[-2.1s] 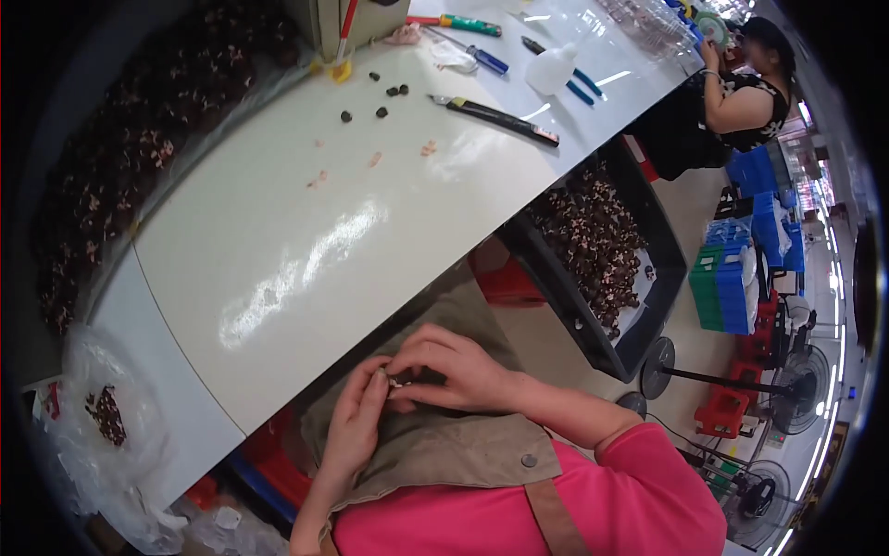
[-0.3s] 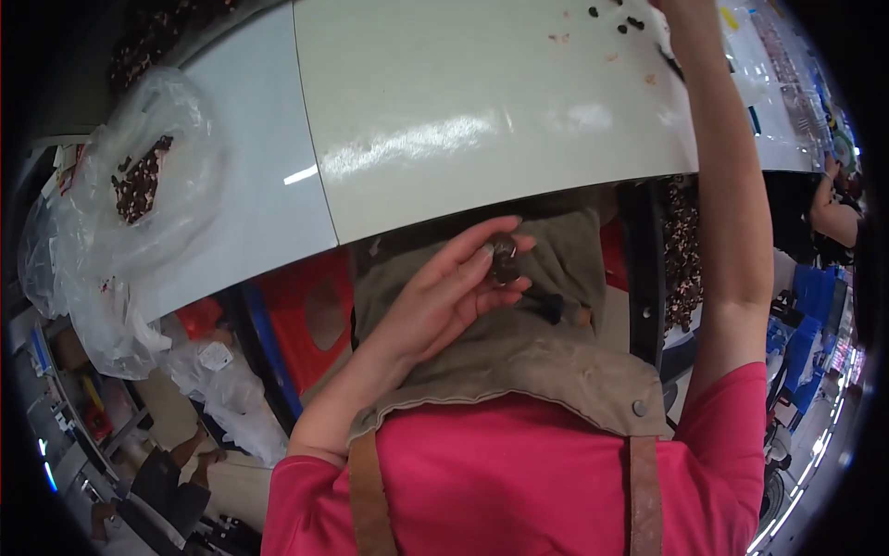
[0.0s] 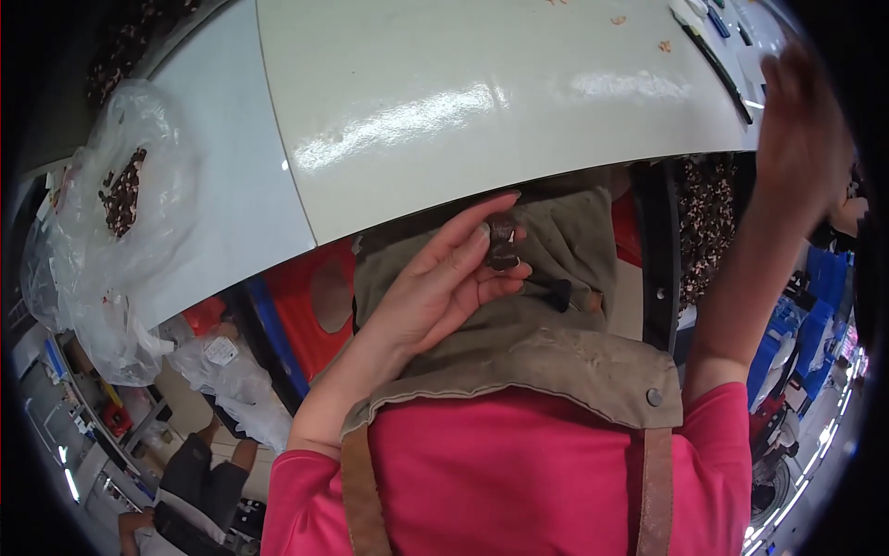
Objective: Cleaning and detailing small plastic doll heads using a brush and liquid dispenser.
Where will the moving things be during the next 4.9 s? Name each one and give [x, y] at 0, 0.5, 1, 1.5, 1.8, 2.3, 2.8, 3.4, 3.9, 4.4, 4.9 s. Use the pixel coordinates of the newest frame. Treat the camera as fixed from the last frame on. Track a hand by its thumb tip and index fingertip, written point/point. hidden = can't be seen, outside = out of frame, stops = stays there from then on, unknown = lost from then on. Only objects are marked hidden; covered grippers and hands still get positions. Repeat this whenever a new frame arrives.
small brown doll figurine: [501, 242] [529, 241] [534, 247] [533, 255] [534, 255] [533, 251] [513, 257] [501, 260] [514, 250] [511, 245] [516, 243]
red-handled paintbrush: hidden [671, 238] [664, 248] [665, 247] [643, 257] [741, 184] hidden hidden hidden hidden hidden
white needle-tip squeeze bottle: [756, 69] [756, 69] [756, 69] [756, 69] [756, 69] [756, 69] [756, 69] [756, 69] [756, 69] [759, 64] [786, 90]
left hand: [478, 231]/[504, 198] [510, 231]/[533, 196] [513, 236]/[534, 198] [514, 248]/[530, 204] [518, 250]/[528, 205] [510, 243]/[533, 207] [494, 241]/[522, 216] [487, 242]/[514, 227] [505, 216]/[534, 200] [490, 223]/[515, 197] [488, 226]/[517, 208]

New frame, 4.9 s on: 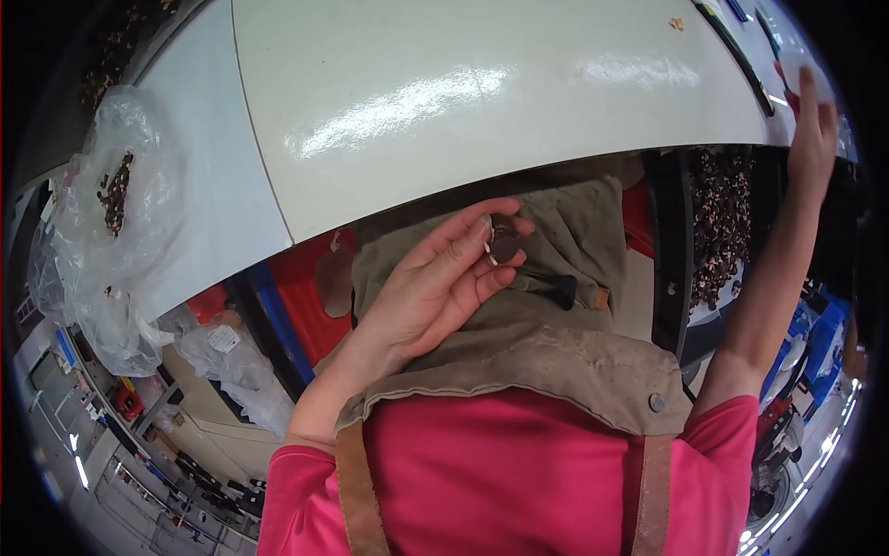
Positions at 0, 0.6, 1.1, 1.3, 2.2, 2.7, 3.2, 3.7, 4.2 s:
small brown doll figurine: [501, 240] [500, 239] [499, 243] [498, 246] [512, 249] [518, 253] [523, 256] [515, 245] [486, 226]
white needle-tip squeeze bottle: [803, 81] [709, 270] [669, 270] [665, 271] [674, 275] [678, 278] [681, 281] [727, 243] [787, 68]
left hand: [470, 223]/[505, 202] [465, 220]/[499, 211] [465, 217]/[507, 222] [464, 218]/[507, 224] [473, 220]/[515, 230] unknown
right hand: [794, 70]/[793, 76] [678, 331]/[703, 249] [640, 317]/[674, 251] [635, 315]/[670, 254] [642, 315]/[678, 257] unknown

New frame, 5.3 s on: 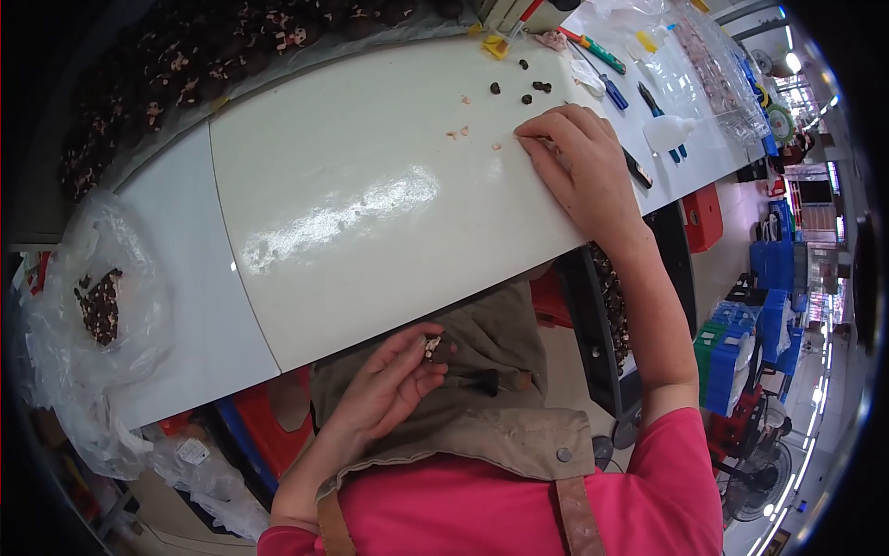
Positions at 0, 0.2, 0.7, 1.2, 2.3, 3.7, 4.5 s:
small brown doll figurine: [436, 347] [438, 349] [447, 352] [435, 362] [458, 371] [462, 369] [457, 375]
tiny pink doll part: hidden [519, 147] hidden hidden [508, 350] [477, 371] [467, 369]
left hand: [409, 342]/[435, 327] [411, 343]/[436, 327] [427, 351]/[452, 329] [417, 364]/[438, 345] [437, 367]/[458, 342] [439, 355]/[464, 352] [438, 359]/[458, 352]
right hand: [535, 144]/[533, 134] [543, 151]/[540, 141] [576, 160]/[572, 147] [602, 158]/[596, 141] [514, 350]/[510, 340] [488, 372]/[479, 358] [482, 380]/[473, 370]

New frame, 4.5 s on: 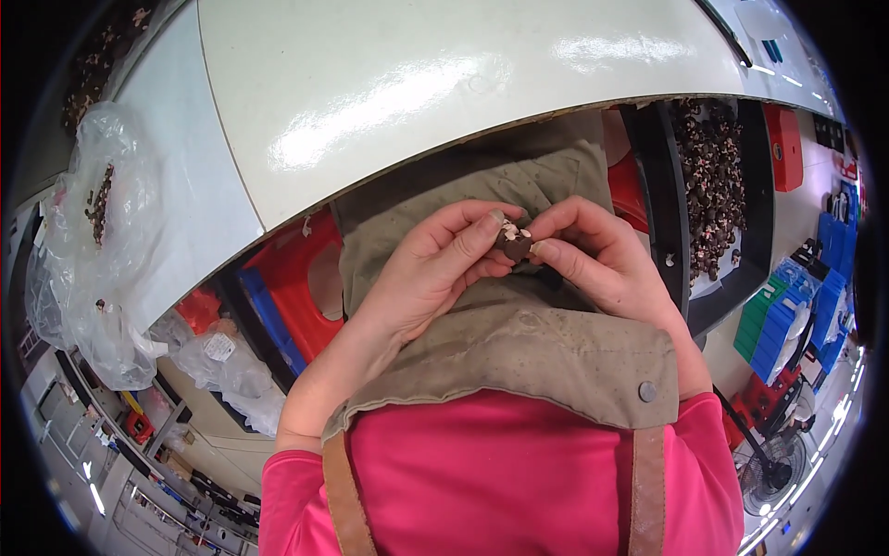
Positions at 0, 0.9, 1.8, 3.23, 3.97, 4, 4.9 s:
left hand: [487, 215]/[515, 212] [499, 222]/[518, 204] [494, 218]/[517, 200] [502, 215]/[512, 207] outside unknown
right hand: [545, 251]/[534, 237] [527, 280]/[543, 233] [523, 273]/[544, 236] [538, 274]/[546, 246] [706, 162]/[703, 157] [699, 155]/[695, 151] [580, 274]/[594, 188]

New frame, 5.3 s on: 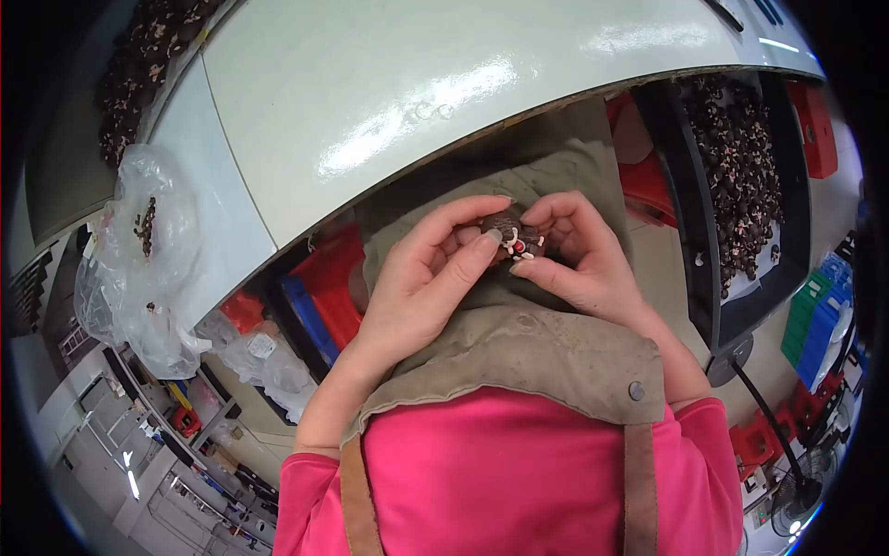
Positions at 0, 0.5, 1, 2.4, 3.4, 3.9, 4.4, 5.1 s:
small brown doll figurine: [511, 236] [501, 230] [506, 226] [500, 223] [499, 223] [503, 227] [507, 217] [501, 221]
left hand: [492, 244]/[502, 206] [481, 221]/[497, 195] [476, 210]/[498, 194] [470, 202]/[503, 194] [470, 200]/[505, 198] [477, 206]/[499, 203] [475, 207]/[501, 194] [468, 198]/[500, 188]
right hand: [521, 275]/[526, 218] [511, 270]/[520, 218] [510, 265]/[521, 220] [524, 237]/[515, 213] [528, 229]/[518, 214] [512, 245]/[509, 211] [532, 229]/[532, 205] [527, 235]/[522, 210]

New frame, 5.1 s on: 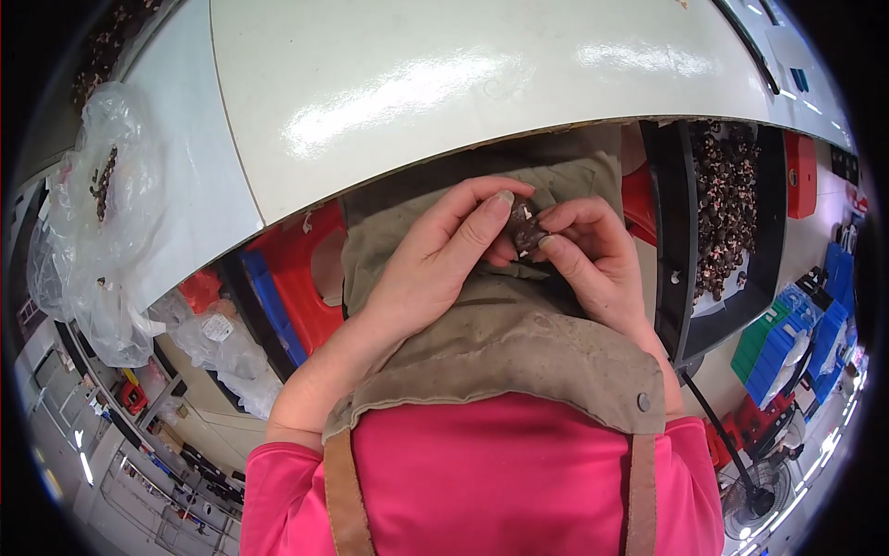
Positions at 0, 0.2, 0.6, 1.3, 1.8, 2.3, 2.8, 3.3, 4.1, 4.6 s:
right hand: [550, 247]/[548, 220] [551, 243]/[550, 219] [550, 244]/[550, 226] [532, 254]/[542, 230] [542, 248]/[546, 216] [538, 254]/[541, 213] [534, 251]/[540, 208] [541, 243]/[540, 208] [529, 251]/[537, 203] [536, 246]/[539, 204]

